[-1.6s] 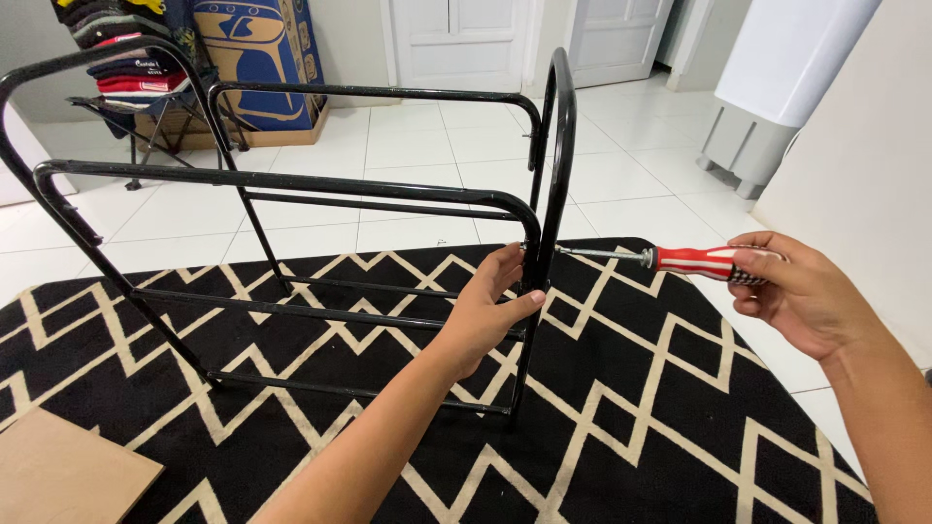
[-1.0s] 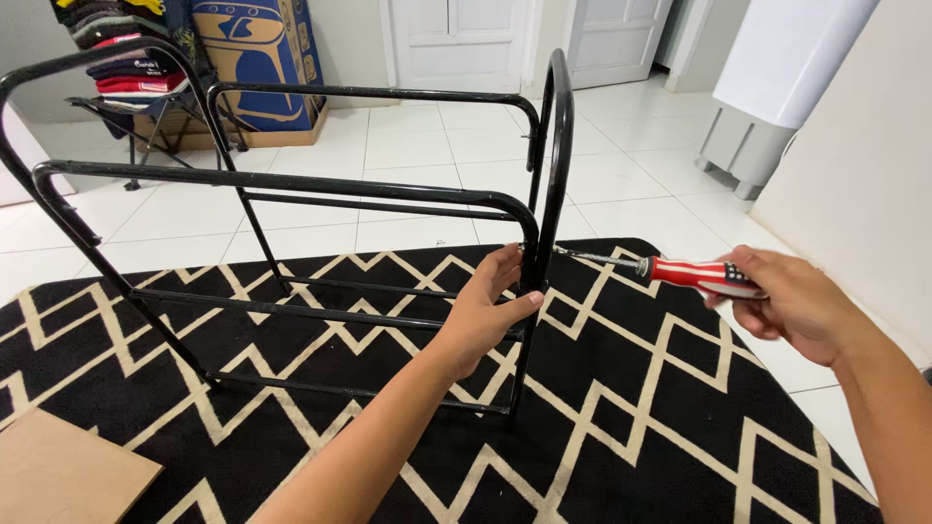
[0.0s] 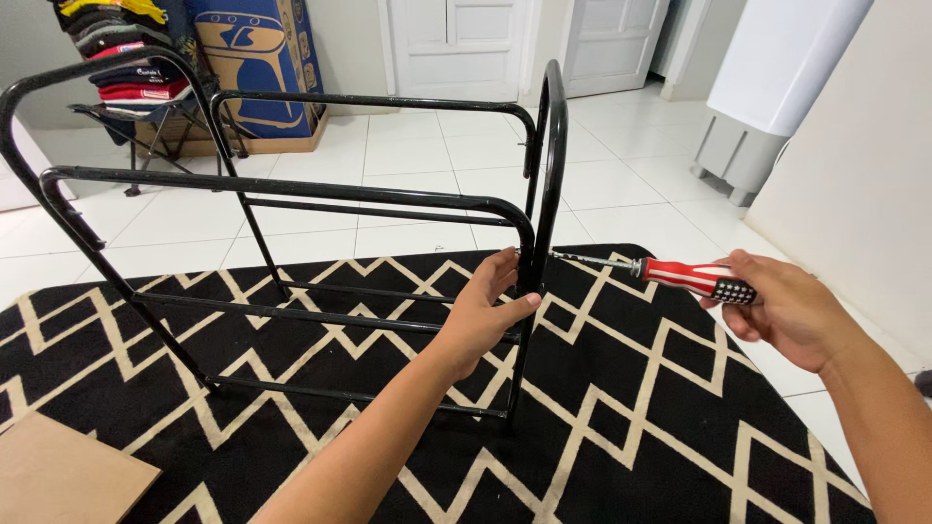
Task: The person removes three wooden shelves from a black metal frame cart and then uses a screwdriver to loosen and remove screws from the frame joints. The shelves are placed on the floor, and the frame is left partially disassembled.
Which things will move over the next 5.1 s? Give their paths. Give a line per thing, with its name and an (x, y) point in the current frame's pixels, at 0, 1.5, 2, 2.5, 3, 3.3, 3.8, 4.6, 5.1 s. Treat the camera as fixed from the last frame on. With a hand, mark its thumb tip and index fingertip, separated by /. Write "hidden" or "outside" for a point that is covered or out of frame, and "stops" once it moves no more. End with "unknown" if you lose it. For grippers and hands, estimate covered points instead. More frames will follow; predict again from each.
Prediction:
right hand: (726, 251)/(700, 277) (748, 246)/(712, 269) (730, 265)/(732, 242) (731, 260)/(717, 269) (717, 281)/(713, 275) (734, 264)/(712, 282) (731, 272)/(724, 251) (714, 283)/(715, 262) (728, 259)/(725, 264)

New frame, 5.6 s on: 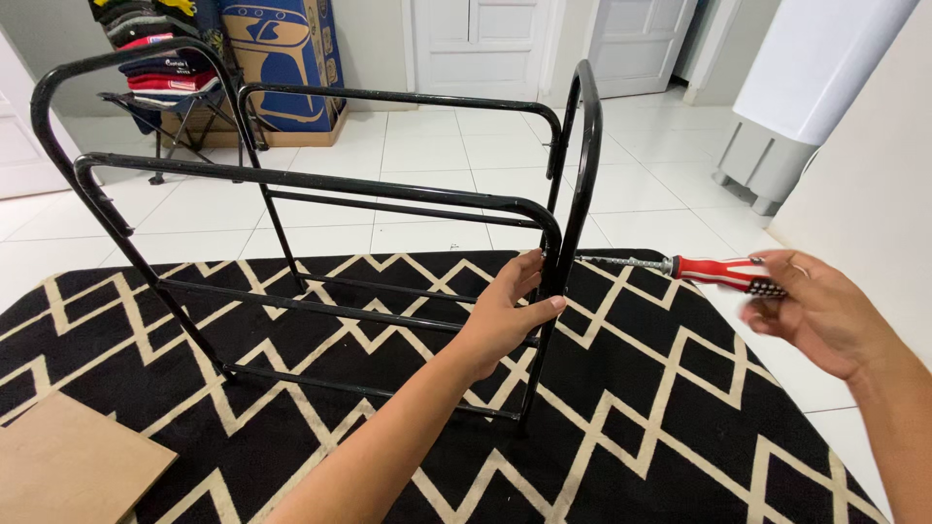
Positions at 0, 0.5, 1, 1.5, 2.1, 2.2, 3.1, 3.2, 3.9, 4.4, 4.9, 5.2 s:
left hand: (564, 303)/(539, 255) (561, 303)/(534, 255) (562, 302)/(536, 256) (561, 303)/(537, 255) (561, 306)/(534, 256) (561, 305)/(534, 256) (563, 309)/(536, 258) (564, 311)/(535, 257) (563, 312)/(539, 258) (561, 308)/(540, 257) (552, 292)/(537, 258) (546, 282)/(538, 257)
right hand: (777, 264)/(746, 281) (763, 267)/(757, 248) (774, 265)/(742, 294) (766, 279)/(752, 265) (766, 272)/(754, 256) (764, 269)/(752, 255) (774, 271)/(741, 293) (777, 262)/(740, 295) (781, 277)/(739, 298) (765, 277)/(750, 258) (774, 274)/(755, 279) (770, 288)/(768, 264)

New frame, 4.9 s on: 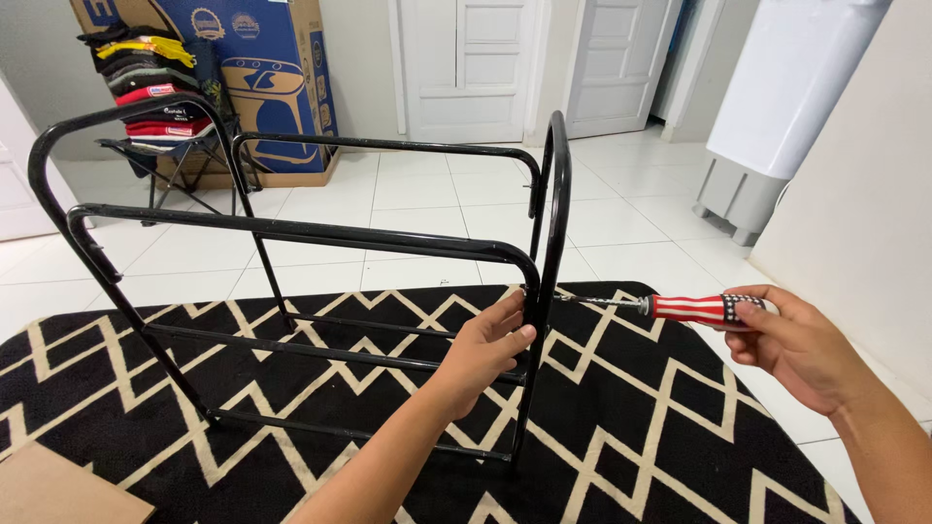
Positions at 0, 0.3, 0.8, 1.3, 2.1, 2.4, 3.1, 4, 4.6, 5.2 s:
right hand: (744, 304)/(728, 309) (740, 318)/(737, 295) (738, 309)/(725, 309) (751, 276)/(716, 301) (738, 297)/(707, 319) (730, 317)/(726, 301) (725, 293)/(702, 318) (736, 303)/(719, 338) (734, 308)/(727, 296) (739, 300)/(742, 278)

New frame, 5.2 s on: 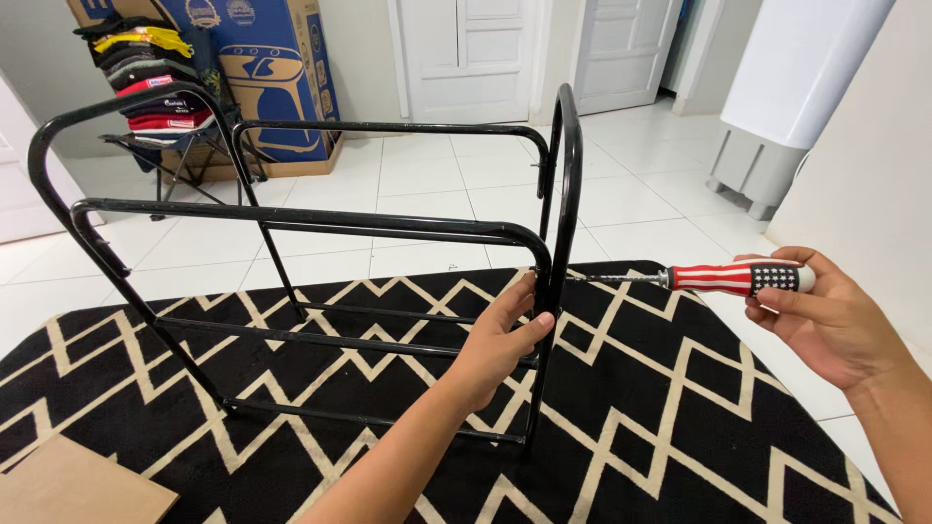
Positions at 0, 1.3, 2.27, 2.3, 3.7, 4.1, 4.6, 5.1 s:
screwdriver with American flag handle: (696, 278) (693, 293) (692, 281) (691, 281) (684, 288) (677, 301) stops
right hand: (762, 281)/(766, 257) (755, 286)/(744, 290) (755, 282)/(749, 259) (755, 284)/(748, 259) (758, 287)/(737, 285) (741, 295)/(714, 318) (733, 302)/(734, 284) (747, 290)/(735, 298)

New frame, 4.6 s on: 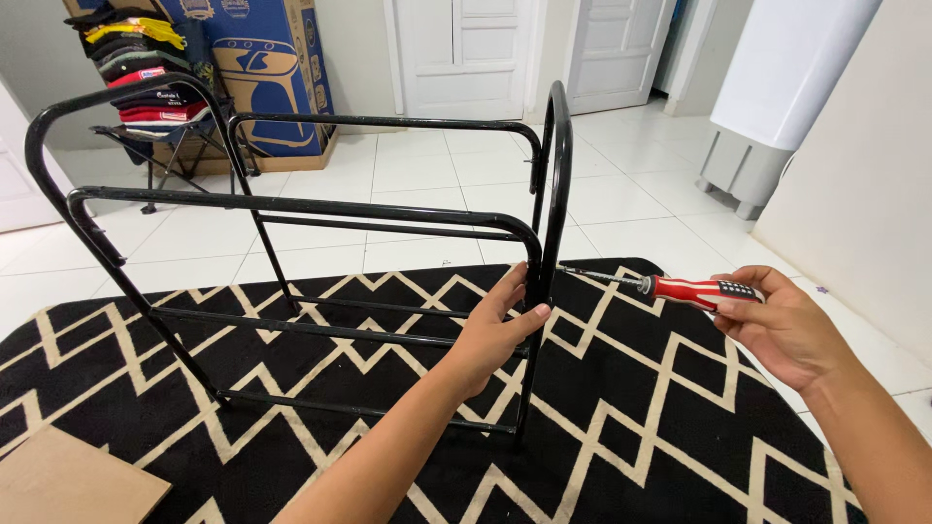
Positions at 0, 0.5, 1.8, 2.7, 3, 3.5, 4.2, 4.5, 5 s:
right hand: (722, 295)/(723, 278) (735, 283)/(723, 291) (742, 287)/(732, 267) (747, 282)/(730, 264) (750, 262)/(720, 288) (740, 271)/(722, 265) (745, 274)/(733, 259) (758, 272)/(724, 305) (749, 270)/(735, 272)

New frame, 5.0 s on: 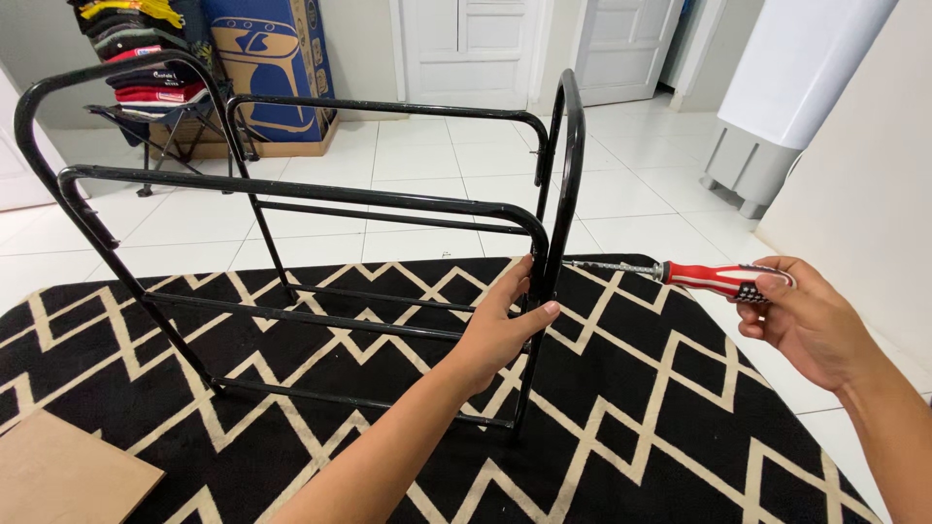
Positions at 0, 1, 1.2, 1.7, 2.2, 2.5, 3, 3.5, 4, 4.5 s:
right hand: (761, 270)/(746, 271) (751, 279)/(742, 264) (758, 284)/(744, 274) (757, 275)/(757, 256) (763, 262)/(739, 280) (748, 289)/(743, 267) (748, 277)/(747, 270) (758, 264)/(727, 298) (752, 276)/(732, 282) (752, 275)/(751, 257)

